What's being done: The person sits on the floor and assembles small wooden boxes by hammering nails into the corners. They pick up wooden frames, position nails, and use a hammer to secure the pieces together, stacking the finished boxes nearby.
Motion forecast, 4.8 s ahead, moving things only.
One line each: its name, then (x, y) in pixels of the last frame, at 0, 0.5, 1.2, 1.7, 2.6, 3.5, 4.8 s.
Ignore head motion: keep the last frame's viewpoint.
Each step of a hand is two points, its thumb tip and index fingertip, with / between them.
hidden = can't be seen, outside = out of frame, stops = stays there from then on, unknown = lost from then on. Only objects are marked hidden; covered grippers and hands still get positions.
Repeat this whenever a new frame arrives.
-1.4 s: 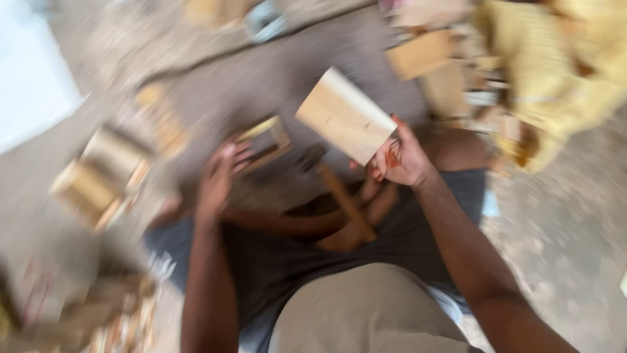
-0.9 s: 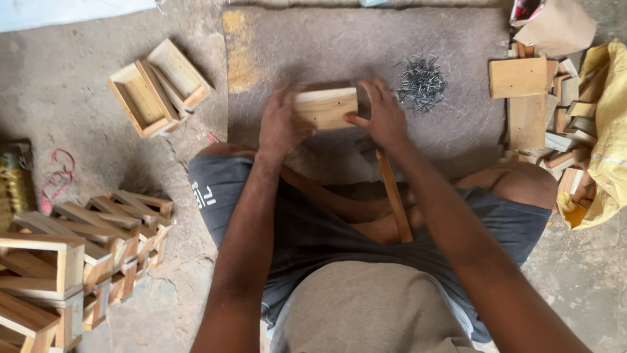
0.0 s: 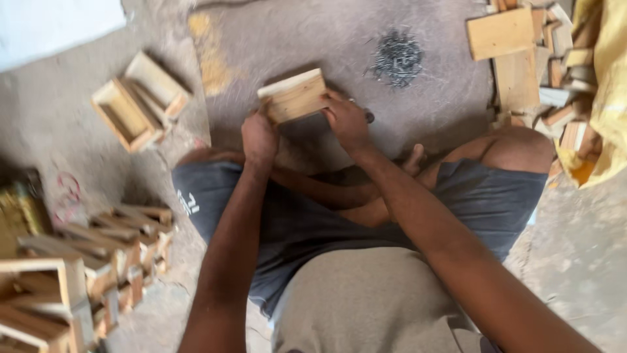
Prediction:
hammer with wooden handle: (367, 117) (367, 117) (367, 117) (367, 117) (363, 118) (375, 119) (358, 147)
left hand: (272, 121)/(268, 110) (272, 124)/(269, 102) (339, 66)/(340, 68) (294, 81)/(297, 78) (311, 82)/(311, 80) (318, 103)/(319, 78) (287, 119)/(285, 116)
right hand: (323, 113)/(322, 100) (322, 107)/(319, 96) (322, 107)/(323, 93) (323, 115)/(320, 105) (361, 149)/(368, 131) (371, 147)/(375, 147) (359, 172)/(368, 170)

